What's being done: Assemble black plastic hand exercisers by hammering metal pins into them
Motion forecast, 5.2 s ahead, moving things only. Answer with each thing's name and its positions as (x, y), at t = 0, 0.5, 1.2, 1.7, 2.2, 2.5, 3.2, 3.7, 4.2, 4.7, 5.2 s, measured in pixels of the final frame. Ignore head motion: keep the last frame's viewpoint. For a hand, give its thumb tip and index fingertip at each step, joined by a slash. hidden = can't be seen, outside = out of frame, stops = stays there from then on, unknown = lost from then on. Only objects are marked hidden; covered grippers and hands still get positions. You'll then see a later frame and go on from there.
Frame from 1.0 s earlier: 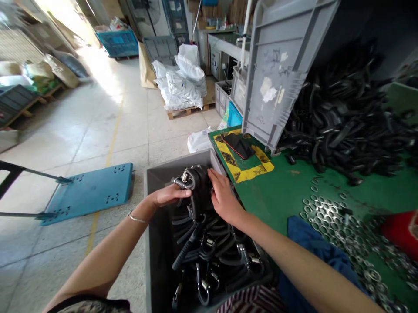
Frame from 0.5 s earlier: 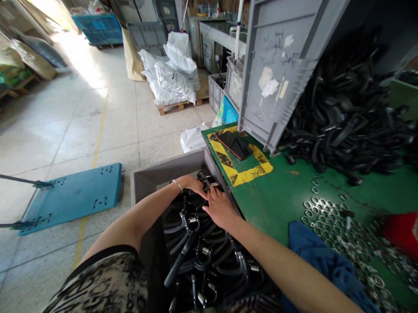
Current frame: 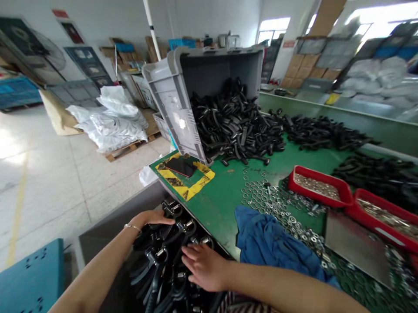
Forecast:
black plastic exerciser handle: hidden hidden (253, 186) (316, 217) (319, 208) (330, 207) (377, 231) (377, 233) (367, 228) (404, 257) (372, 232)
small metal spring: hidden hidden hidden hidden hidden hidden (405, 242) (407, 246) outside (416, 245) (378, 209)
left hand: (173, 223)/(168, 220) (227, 179)/(235, 172) (250, 185)/(253, 184) (312, 220)/(313, 219) (313, 213)/(311, 214) (341, 215)/(333, 210) (401, 241)/(388, 240) (404, 248)/(391, 244) (367, 235)/(373, 223) outside/(412, 256) (393, 217)/(386, 222)
right hand: (187, 281)/(182, 259) outside/(301, 295) (327, 295)/(314, 282) (329, 302)/(316, 289) (410, 259)/(402, 255) (403, 261)/(402, 264) (414, 244)/(409, 247) outside/(407, 245) outside (416, 245)/(408, 242) (406, 282)/(400, 283)

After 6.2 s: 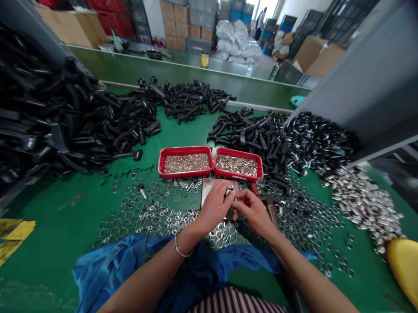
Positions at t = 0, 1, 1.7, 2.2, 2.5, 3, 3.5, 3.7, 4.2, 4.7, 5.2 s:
black plastic exerciser handle: (230, 200) (219, 199) (224, 202) (223, 193) (221, 195) (226, 196) (229, 201) (227, 204) (227, 215) (218, 202) (218, 202)
small metal spring: (231, 188) (212, 177) (220, 180) (225, 182) (216, 177) (226, 185) (224, 187) (222, 189) (228, 201) (233, 199) (233, 199)
black-knobbed adjusting screw: hidden hidden (237, 198) (233, 198) (228, 192) (232, 198) (235, 201) (235, 204) hidden hidden hidden
wooden-handled hammer: (278, 235) (278, 235) (278, 235) (278, 235) (278, 235) (278, 235) (278, 235) (278, 235) (278, 235) (278, 235) (288, 228)
left hand: (234, 190)/(235, 190) (220, 178)/(223, 183) (228, 183)/(231, 186) (230, 186)/(229, 190) (224, 181)/(226, 183) (231, 188)/(234, 188) (232, 191)/(232, 193) (233, 193)/(233, 196) (240, 204)/(238, 206) (237, 175)/(236, 173) (225, 164)/(224, 166)

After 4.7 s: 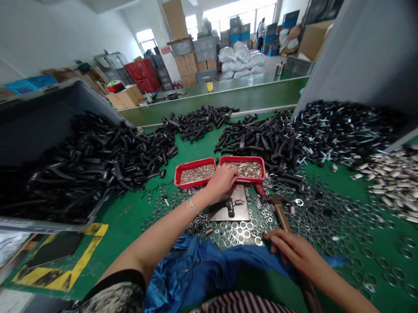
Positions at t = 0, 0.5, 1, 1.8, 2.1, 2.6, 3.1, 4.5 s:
black plastic exerciser handle: (225, 205) (225, 205) (225, 205) (231, 208) (231, 208) (230, 206) (232, 214) (241, 224)
wooden-handled hammer: (286, 226) (285, 226) (288, 222) (283, 233) (277, 234) (267, 203) (274, 219) (274, 219)
left hand: (236, 178)/(236, 177) (229, 171)/(229, 173) (221, 164)/(224, 165) (231, 196)/(228, 199) (230, 196)/(227, 199) (236, 215)/(228, 188) (237, 227)/(226, 200) (216, 170)/(218, 171)
right hand: (271, 235)/(265, 240) (283, 233)/(284, 217) (281, 216)/(276, 218) (266, 208)/(258, 215) (259, 210)/(254, 213) (257, 208)/(254, 202) (246, 208)/(243, 200) (241, 199)/(237, 208)

